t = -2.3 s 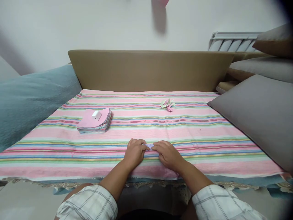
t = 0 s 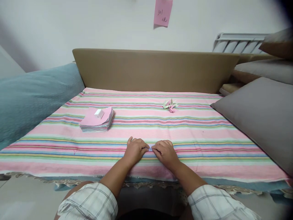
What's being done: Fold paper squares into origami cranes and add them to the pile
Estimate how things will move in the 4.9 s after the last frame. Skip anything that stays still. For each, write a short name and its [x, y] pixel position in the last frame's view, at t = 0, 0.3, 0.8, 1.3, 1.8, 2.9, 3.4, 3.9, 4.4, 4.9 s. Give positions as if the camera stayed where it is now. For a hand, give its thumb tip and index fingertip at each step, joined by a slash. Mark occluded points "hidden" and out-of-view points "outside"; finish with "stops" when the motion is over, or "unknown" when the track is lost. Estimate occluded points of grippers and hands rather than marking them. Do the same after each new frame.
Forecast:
purple folded origami paper: [150, 149] [150, 149] [150, 148] [152, 149] [152, 148] [150, 147] [149, 139] [152, 143] [152, 144] [152, 149]
left hand: [148, 149]/[149, 149] [146, 150]/[148, 151] [148, 152]/[147, 150] [150, 150]/[151, 150] [150, 150]/[152, 150] [151, 150]/[150, 145] [153, 144]/[145, 138] [151, 142]/[149, 140] [151, 143]/[146, 141] [151, 149]/[148, 150]
right hand: [154, 149]/[152, 149] [154, 151]/[151, 151] [156, 152]/[153, 148] [155, 151]/[153, 150] [155, 151]/[153, 150] [154, 148]/[153, 149] [156, 143]/[154, 144] [154, 146]/[153, 143] [153, 147]/[152, 141] [152, 148]/[155, 143]

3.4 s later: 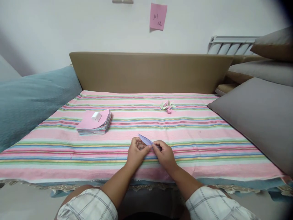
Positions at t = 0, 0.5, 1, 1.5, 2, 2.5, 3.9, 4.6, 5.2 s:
purple folded origami paper: [146, 141] [150, 144] [149, 146] [150, 151] stops
left hand: [150, 146]/[143, 140] [148, 144]/[147, 142] [148, 145]/[143, 143] [149, 151]/[146, 152] [149, 153]/[149, 152] [149, 156]/[150, 153] [148, 157]/[148, 145] [151, 159]/[155, 155] [145, 171]/[153, 171]
right hand: [154, 145]/[152, 146] [151, 147]/[151, 145] [150, 149]/[150, 143] [150, 150]/[153, 144] [151, 151]/[150, 148] [152, 150]/[148, 144] [152, 146]/[146, 141] [149, 147]/[145, 144] [150, 147]/[145, 144]

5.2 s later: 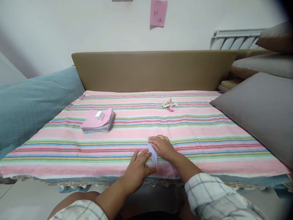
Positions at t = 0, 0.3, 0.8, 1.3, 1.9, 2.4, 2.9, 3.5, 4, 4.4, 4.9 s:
purple folded origami paper: [152, 151] [152, 150] [153, 150] [152, 151] [152, 147] [151, 146] [151, 146] [152, 148] [152, 147] [152, 142] [151, 149]
left hand: [148, 167]/[155, 168] [150, 169]/[155, 155] [155, 173]/[159, 160] [152, 171]/[158, 161] [155, 172]/[158, 158] [155, 172]/[158, 158] [155, 172]/[158, 159] [151, 173]/[158, 164] [152, 163]/[154, 156] [147, 146]/[149, 140] [149, 154]/[150, 149]
right hand: [152, 144]/[147, 142] [152, 145]/[148, 142] [152, 145]/[148, 142] [150, 147]/[147, 142] [148, 142]/[150, 139] [147, 135]/[152, 133] [149, 147]/[151, 128] [155, 129]/[154, 128] [152, 146]/[154, 146] [155, 143]/[154, 143] [157, 151]/[152, 151]

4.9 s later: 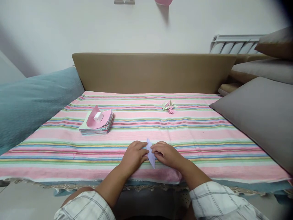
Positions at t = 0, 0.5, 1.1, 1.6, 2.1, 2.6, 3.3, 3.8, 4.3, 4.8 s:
left hand: [149, 157]/[150, 152] [150, 161]/[151, 153] [150, 158]/[151, 154] [148, 153]/[149, 155] [149, 154]/[147, 153] [149, 151]/[146, 153] [148, 148]/[145, 154] [148, 149]/[145, 152] [148, 150]/[145, 151] [148, 150]/[149, 144]
right hand: [156, 154]/[152, 154] [156, 156]/[151, 154] [159, 155]/[150, 153] [156, 157]/[151, 153] [152, 151]/[153, 153] [152, 149]/[152, 151] [151, 147]/[152, 150] [152, 149]/[152, 150] [152, 150]/[152, 148] [156, 148]/[152, 147]

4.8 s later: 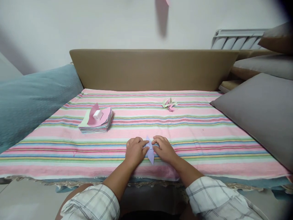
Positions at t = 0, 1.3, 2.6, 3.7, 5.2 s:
left hand: [148, 148]/[149, 142] [148, 147]/[146, 143] [148, 148]/[146, 144] [146, 148]/[145, 144] [147, 155]/[152, 151]

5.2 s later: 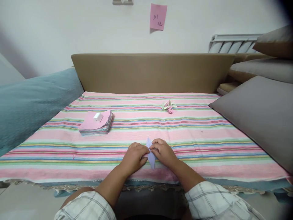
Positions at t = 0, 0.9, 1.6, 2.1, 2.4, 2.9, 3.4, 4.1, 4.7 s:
purple folded origami paper: [151, 153] [150, 146] stops
left hand: [146, 157]/[151, 153] [149, 153]/[149, 155] [148, 150]/[146, 149] [147, 150]/[146, 147] [147, 150]/[146, 147] [148, 150]/[146, 147] [147, 150]/[147, 150] [148, 151]/[149, 146] [148, 152]/[148, 146]
right hand: [153, 150]/[149, 150] [154, 153]/[153, 154] [152, 148]/[153, 151] [151, 148]/[152, 151] [152, 148]/[152, 151] [152, 149]/[152, 151] [152, 149]/[152, 148] stops

